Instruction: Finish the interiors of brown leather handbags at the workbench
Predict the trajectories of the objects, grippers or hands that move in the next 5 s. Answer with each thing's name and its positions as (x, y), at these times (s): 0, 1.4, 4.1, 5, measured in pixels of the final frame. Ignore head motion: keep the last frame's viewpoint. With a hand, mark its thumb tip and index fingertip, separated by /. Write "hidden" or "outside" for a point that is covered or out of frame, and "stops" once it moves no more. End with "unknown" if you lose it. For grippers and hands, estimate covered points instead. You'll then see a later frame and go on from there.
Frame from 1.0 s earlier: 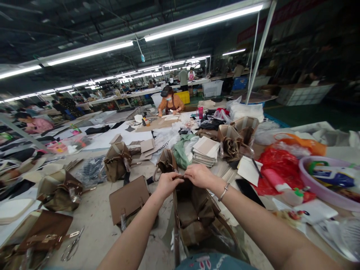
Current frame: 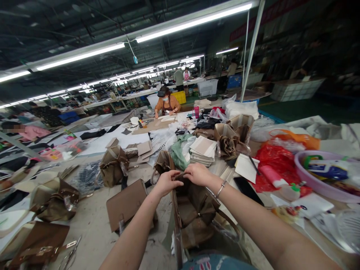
brown leather handbag: (194, 214) (197, 211) (182, 210) (188, 206)
left hand: (182, 183)/(182, 174) (181, 174)/(183, 172) unknown
right hand: (184, 175)/(186, 176) (183, 175)/(183, 172) (192, 176)/(189, 175) (200, 193)/(196, 190)

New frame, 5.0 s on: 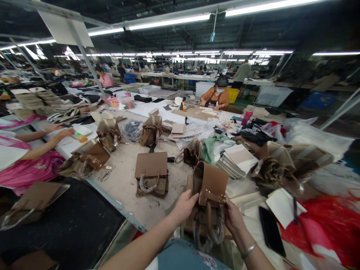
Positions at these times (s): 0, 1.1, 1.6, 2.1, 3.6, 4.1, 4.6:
brown leather handbag: (208, 199) (215, 211) (201, 230) (175, 253) hidden hidden hidden
left hand: (200, 193)/(203, 193) (210, 231)/(198, 198) outside/(174, 241) outside unknown

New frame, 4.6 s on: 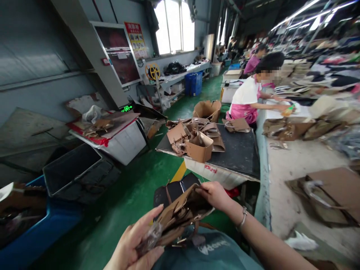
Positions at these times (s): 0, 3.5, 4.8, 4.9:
brown leather handbag: (238, 125) (238, 125) (229, 130) (228, 131)
left hand: (160, 245)/(156, 208) (220, 211)/(224, 217) unknown

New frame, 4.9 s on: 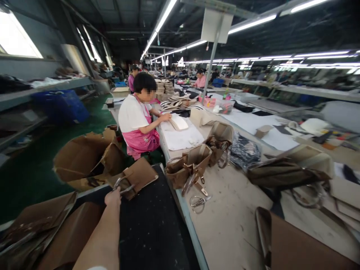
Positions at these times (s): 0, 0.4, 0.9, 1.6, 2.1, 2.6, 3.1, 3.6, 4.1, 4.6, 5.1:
left hand: (122, 187)/(119, 187) (120, 170)/(123, 172) unknown

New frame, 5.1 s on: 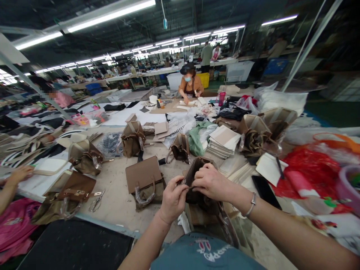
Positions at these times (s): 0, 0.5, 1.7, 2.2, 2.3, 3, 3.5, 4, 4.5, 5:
brown leather handbag: (201, 194) (200, 189) (201, 185) (200, 186) (199, 186) (197, 186) (197, 183) stops
left hand: (184, 190)/(188, 188) (185, 187)/(176, 170) (183, 182)/(184, 178) (185, 182)/(186, 178) (185, 182)/(186, 178) (189, 169)/(187, 171) (187, 167)/(184, 173) (195, 164)/(193, 160) (193, 160)/(191, 163) (195, 160)/(194, 159)
right hand: (195, 188)/(195, 188) (191, 179)/(195, 181) (194, 169)/(199, 170) (193, 166)/(198, 166) (193, 166)/(196, 161) (193, 165)/(195, 162) (198, 160)/(197, 158) (199, 158)/(199, 158) (207, 157)/(206, 156) (209, 156)/(206, 157)

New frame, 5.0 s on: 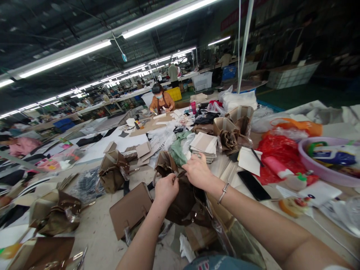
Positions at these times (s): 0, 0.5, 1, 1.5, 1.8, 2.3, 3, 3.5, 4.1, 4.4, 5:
brown leather handbag: (184, 201) (184, 201) (184, 201) (183, 201) (176, 196) (185, 205) (191, 216) (187, 214) (187, 211) (186, 208) (187, 206)
left hand: (177, 179)/(177, 177) (179, 176)/(178, 178) (180, 176)/(178, 178) (171, 174)/(169, 178) (160, 178)/(161, 183) unknown
right hand: (188, 171)/(186, 173) (187, 174)/(185, 172) (187, 183)/(189, 162) (203, 207)/(199, 176) (195, 192)/(192, 180) (197, 177)/(198, 179) (198, 198)/(191, 184) (190, 189)/(188, 188) (190, 185)/(193, 186) (185, 184)/(188, 183) (187, 182)/(191, 185)

